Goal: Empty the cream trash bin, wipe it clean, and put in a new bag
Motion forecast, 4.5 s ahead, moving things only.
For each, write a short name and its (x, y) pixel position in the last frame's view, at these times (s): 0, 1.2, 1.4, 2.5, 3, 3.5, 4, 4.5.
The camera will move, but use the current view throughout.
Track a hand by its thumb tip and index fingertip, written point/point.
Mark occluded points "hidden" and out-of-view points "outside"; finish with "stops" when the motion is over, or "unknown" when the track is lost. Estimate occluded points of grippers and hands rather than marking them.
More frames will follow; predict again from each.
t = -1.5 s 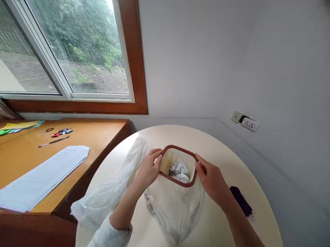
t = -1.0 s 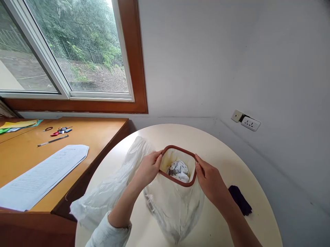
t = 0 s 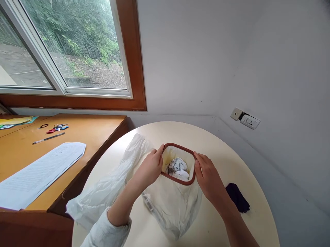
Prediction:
cream trash bin: (177, 178) (178, 192) (178, 193) (166, 153) (161, 148) stops
brown bin rim: (178, 163) (180, 172) (180, 173) (165, 137) (160, 133) stops
purple cloth: (238, 198) (238, 198) (238, 198) (234, 199) (227, 197) (183, 217) stops
white bag with paper scraps: (174, 198) (177, 211) (176, 212) (167, 162) (162, 157) stops
left hand: (162, 155)/(165, 144) (156, 171)/(164, 164) (163, 185)/(166, 181) (167, 148)/(167, 149) (162, 145)/(164, 141) (170, 197)/(175, 187) (179, 208)/(182, 199) (178, 206)/(182, 203)
right hand: (196, 162)/(194, 152) (214, 162)/(213, 149) (228, 179)/(222, 169) (226, 202)/(225, 192) (221, 205)/(217, 194) (185, 216)/(179, 205) (192, 208)/(192, 202) (194, 206)/(192, 206)

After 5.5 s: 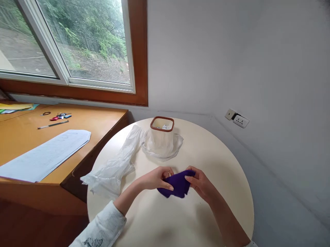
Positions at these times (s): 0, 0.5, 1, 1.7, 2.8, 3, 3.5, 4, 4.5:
purple cloth: (176, 184) (175, 179) (175, 179) (167, 184) (146, 165) (145, 164) stops
left hand: (174, 190)/(171, 181) (166, 174)/(163, 174) (167, 174)/(165, 176) (168, 176)/(165, 180) (154, 174)/(155, 169) (152, 172)/(154, 170) (163, 184)/(164, 166) (168, 209)/(173, 185) (168, 208)/(173, 185)
right hand: (186, 175)/(188, 177) (186, 169)/(186, 173) (186, 168)/(186, 171) (172, 168)/(168, 172) (170, 151)/(177, 140) (165, 147)/(170, 135) (177, 156)/(180, 142) (186, 208)/(181, 184) unknown

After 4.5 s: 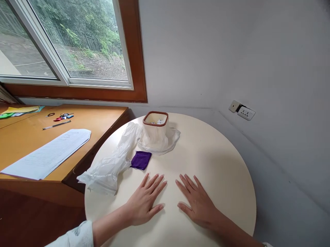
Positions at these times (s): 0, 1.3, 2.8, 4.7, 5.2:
cream trash bin: (156, 131) (156, 131) (154, 131) (168, 163) (169, 162)
brown bin rim: (156, 119) (156, 119) (154, 119) (170, 152) (170, 150)
white bag with paper scraps: (157, 139) (157, 139) (154, 140) (167, 175) (167, 174)
left hand: (162, 206)/(168, 183) (161, 223)/(168, 183) (145, 174)/(134, 185) unknown

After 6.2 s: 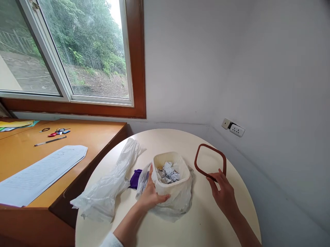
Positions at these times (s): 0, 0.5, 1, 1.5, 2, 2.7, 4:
brown bin rim: (210, 162) (213, 176) (214, 178) (214, 177) (215, 184) stops
white bag with paper scraps: (169, 192) (170, 192) (170, 189) (170, 190) (170, 191) (169, 193) (171, 167)
left hand: (168, 195)/(152, 164) (169, 193)/(151, 163) (169, 192)/(151, 164) (169, 193)/(153, 164) (167, 189)/(152, 162) (143, 187)/(143, 179) (133, 163)/(136, 151)
right hand: (209, 180)/(208, 178) (210, 186)/(209, 187) (208, 186)/(208, 189) (209, 188)/(209, 189) (198, 185)/(193, 177) (192, 179)/(186, 174) (214, 156)/(215, 156)

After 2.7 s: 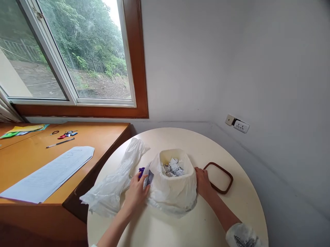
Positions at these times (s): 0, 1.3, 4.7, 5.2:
cream trash bin: (175, 177) (175, 177) (175, 147) (174, 144)
white bag with paper scraps: (173, 189) (174, 164) hidden hidden
left hand: (147, 184)/(148, 176) (137, 161)/(140, 149) (177, 143)/(172, 130) unknown
right hand: (196, 176)/(190, 171) (216, 152)/(217, 152) unknown

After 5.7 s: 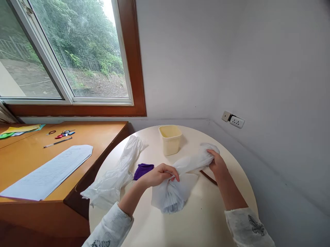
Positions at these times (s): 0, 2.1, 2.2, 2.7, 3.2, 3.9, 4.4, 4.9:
white bag with paper scraps: (175, 185) (177, 197) (177, 196) (179, 190) (180, 184) (181, 183) (180, 192) (181, 189)
left hand: (174, 176)/(180, 180) (178, 176)/(181, 174) (177, 172)/(178, 168) (175, 176)/(171, 170) (174, 175)/(175, 170) (177, 176)/(180, 178) (181, 174)/(180, 174) (182, 176)/(180, 168)
right hand: (210, 147)/(212, 146) (173, 172)/(176, 175) (175, 169)/(176, 172) (183, 166)/(177, 162) (170, 174)/(169, 168) (183, 170)/(180, 167) (182, 174)/(176, 167) (182, 169)/(179, 167)

